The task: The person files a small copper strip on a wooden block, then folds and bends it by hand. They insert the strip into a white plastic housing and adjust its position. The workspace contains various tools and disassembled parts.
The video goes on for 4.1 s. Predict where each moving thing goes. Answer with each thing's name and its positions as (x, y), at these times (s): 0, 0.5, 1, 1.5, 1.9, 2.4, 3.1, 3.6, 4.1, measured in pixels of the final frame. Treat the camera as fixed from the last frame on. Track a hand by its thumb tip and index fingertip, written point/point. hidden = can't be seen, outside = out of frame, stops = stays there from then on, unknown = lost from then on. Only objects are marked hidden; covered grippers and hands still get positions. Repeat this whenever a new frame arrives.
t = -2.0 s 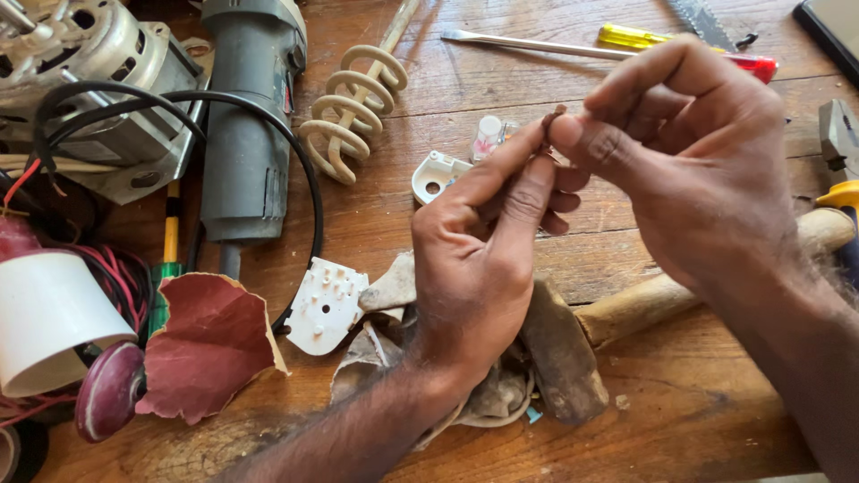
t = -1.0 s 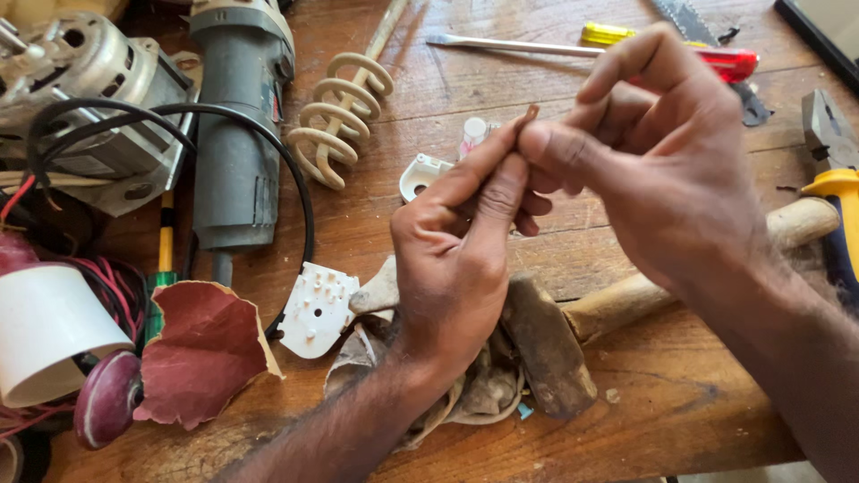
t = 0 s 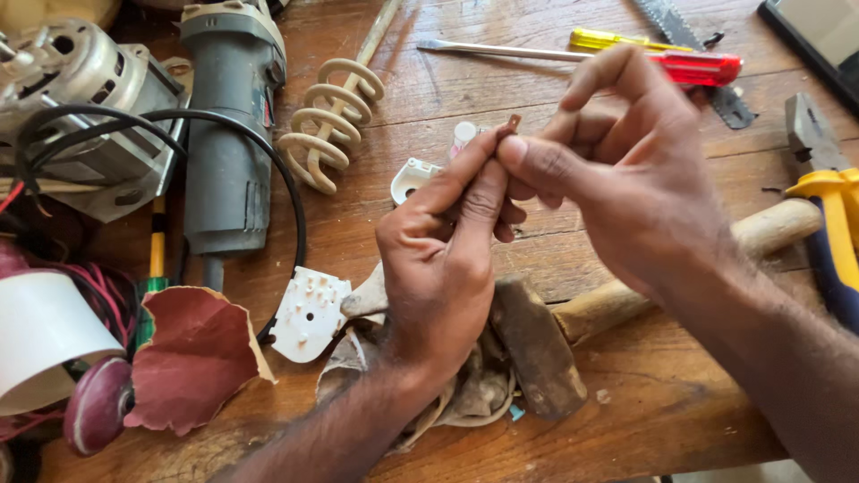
small bent copper strip: (509, 127) (504, 130) (512, 136) (522, 126) (509, 131) (518, 133) (530, 136) (523, 130) (521, 143)
left hand: (503, 177)/(513, 132) (497, 178)/(507, 134) (503, 175)/(517, 130) (522, 170)/(522, 149) (521, 188)/(520, 170) (543, 190)/(538, 167) (518, 175)/(522, 149) (496, 162)/(495, 138) (504, 163)/(504, 135)
right hand: (533, 158)/(566, 110) (518, 156)/(561, 112) (582, 109)/(564, 72) (543, 146)/(548, 121) (536, 160)/(511, 102) (534, 138)/(515, 92) (571, 113)/(555, 90) (585, 98)/(572, 76) (597, 93)/(583, 87)

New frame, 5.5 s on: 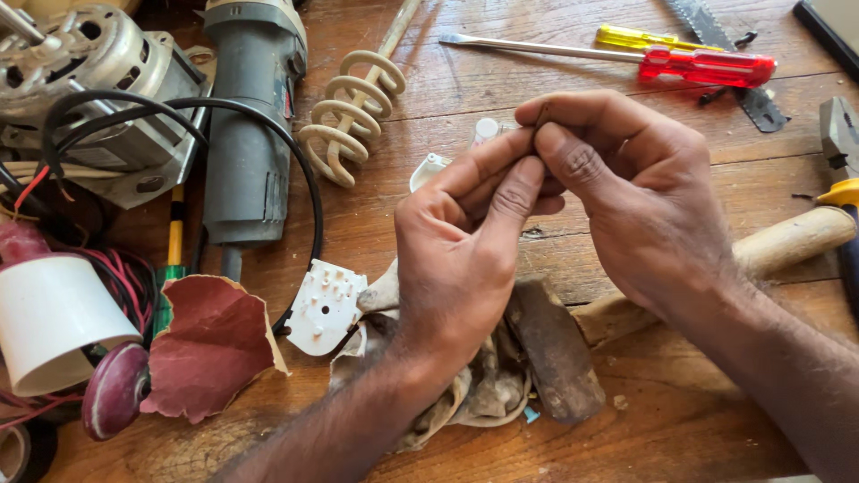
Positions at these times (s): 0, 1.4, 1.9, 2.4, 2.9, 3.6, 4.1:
left hand: (537, 170)/(541, 131) (559, 185)/(561, 153) (552, 183)/(557, 139) (559, 187)/(563, 143) (536, 182)/(540, 140) (514, 178)/(521, 140) (540, 200)/(538, 154)
right hand: (557, 145)/(533, 122) (557, 132)/(533, 136) (554, 151)/(534, 133) (554, 133)/(531, 130) (541, 154)/(521, 128) (528, 150)/(502, 116) (522, 143)/(499, 135)

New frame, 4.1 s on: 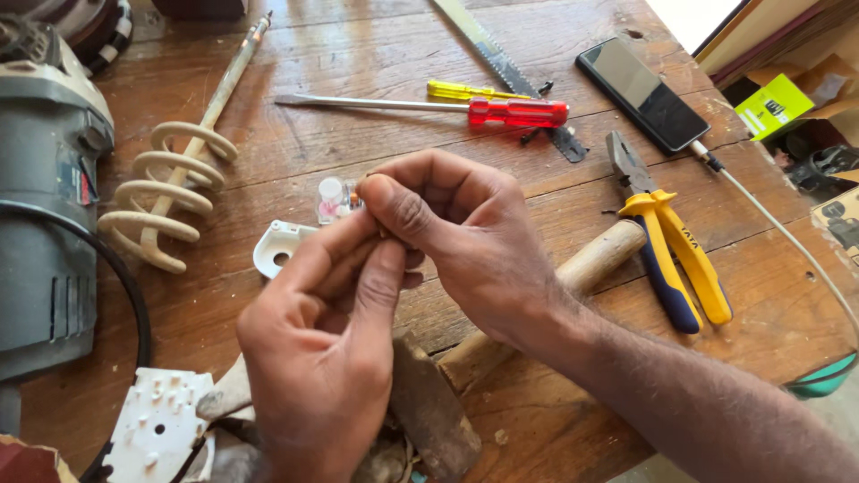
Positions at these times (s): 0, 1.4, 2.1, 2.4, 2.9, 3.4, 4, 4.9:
small bent copper strip: hidden (373, 177) (362, 192) (353, 196) stops
left hand: (401, 250)/(393, 204) (392, 238)/(382, 198) (384, 246)/(370, 207) (379, 243)/(366, 206) (401, 257)/(388, 214) (377, 248)/(360, 207) (408, 260)/(392, 218) (403, 257)/(388, 221)
right hand: (374, 197)/(354, 188) (393, 202)/(351, 155) (383, 224)/(354, 192) (384, 229)/(348, 197) (375, 203)/(355, 195) (386, 228)/(357, 197) (380, 216)/(369, 214) (383, 210)/(367, 199)

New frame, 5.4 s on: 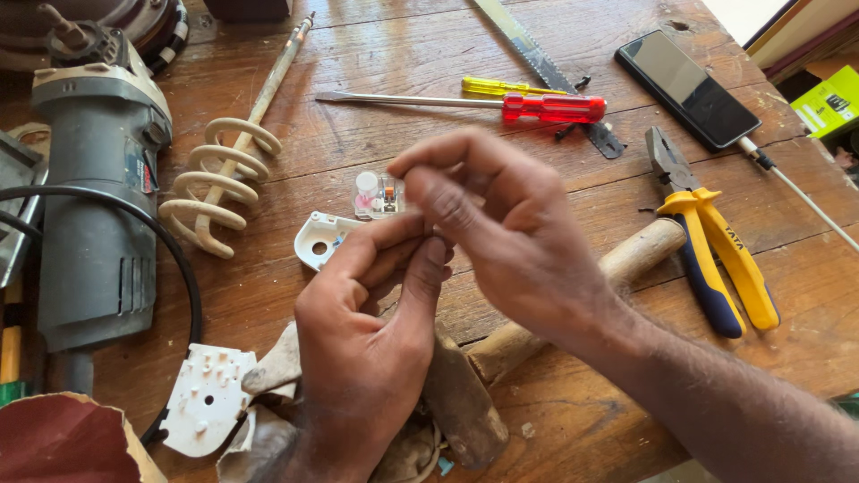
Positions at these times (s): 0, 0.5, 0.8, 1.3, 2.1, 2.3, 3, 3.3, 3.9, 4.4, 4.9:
small bent copper strip: (432, 228) (399, 191) (390, 191) (393, 190) (393, 192) (393, 192) (391, 193) hidden hidden hidden hidden
left hand: (446, 251)/(433, 214) (423, 231)/(409, 197) (402, 231)/(398, 194) (414, 242)/(401, 191) (416, 246)/(402, 192) (429, 248)/(420, 200) (445, 259)/(436, 210) (429, 242)/(418, 202) (446, 251)/(438, 205) (454, 257)/(443, 209) (426, 240)/(415, 195)
right hand: (423, 191)/(405, 180) (406, 214)/(392, 156) (407, 217)/(377, 169) (410, 213)/(376, 182) (414, 210)/(379, 187) (414, 200)/(382, 192) (420, 199)/(416, 208) (418, 222)/(398, 206) (418, 183)/(403, 197) (414, 184)/(410, 210) (418, 216)/(405, 200)

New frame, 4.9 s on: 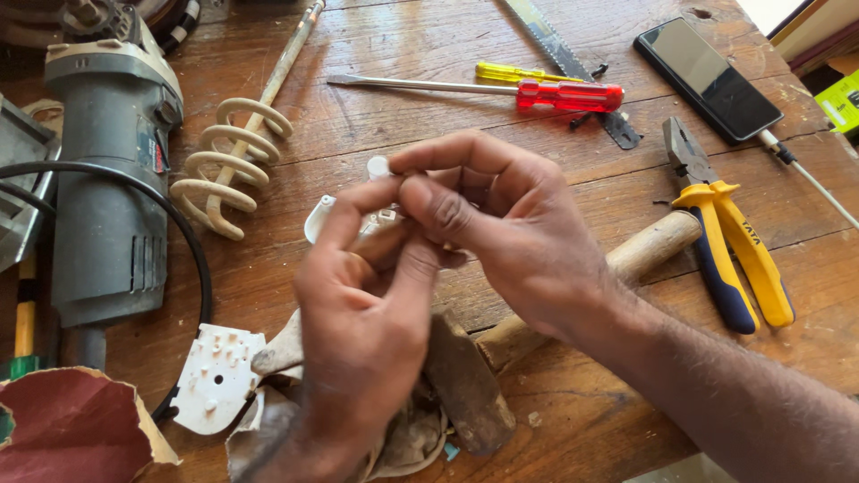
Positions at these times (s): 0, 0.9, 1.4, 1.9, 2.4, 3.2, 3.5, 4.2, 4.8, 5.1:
left hand: (437, 227)/(426, 182) (456, 239)/(439, 182) (462, 243)/(445, 186) (456, 231)/(439, 172) (469, 249)/(445, 190) (453, 237)/(425, 164) (455, 248)/(419, 164) (456, 231)/(393, 132) (472, 256)/(403, 151) (484, 249)/(407, 141)
right hand: (429, 203)/(416, 186) (434, 188)/(412, 170) (434, 181)/(415, 173) (427, 185)/(403, 161) (429, 176)/(407, 158) (423, 206)/(399, 157) (433, 199)/(411, 151) (438, 192)/(419, 142) (431, 183)/(417, 143) (424, 180)/(410, 137)

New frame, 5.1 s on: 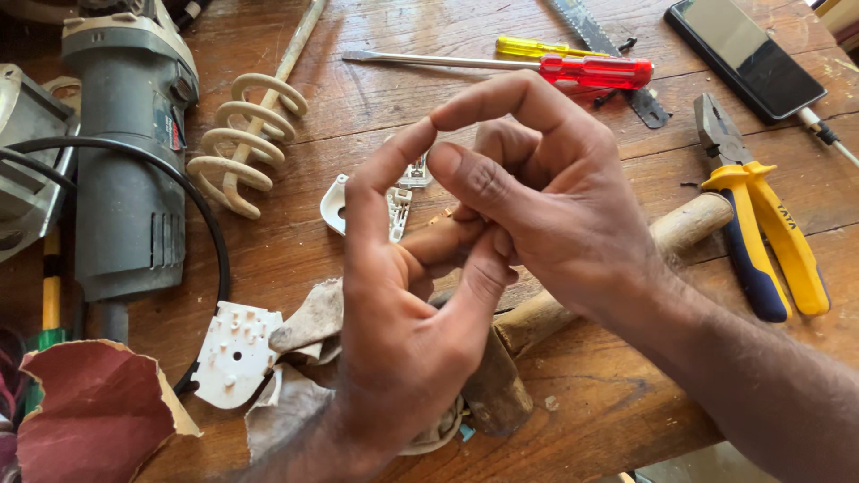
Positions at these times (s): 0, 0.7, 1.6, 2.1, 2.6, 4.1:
left hand: (501, 231)/(424, 118) (504, 224)/(422, 102) (464, 223)/(398, 140) (498, 231)/(445, 145) (501, 242)/(446, 157) (504, 241)/(454, 167)
right hand: (441, 159)/(427, 114) (438, 165)/(428, 118) (442, 174)/(428, 168) (454, 169)/(445, 174) (450, 161)/(446, 174) (447, 167)/(445, 187)

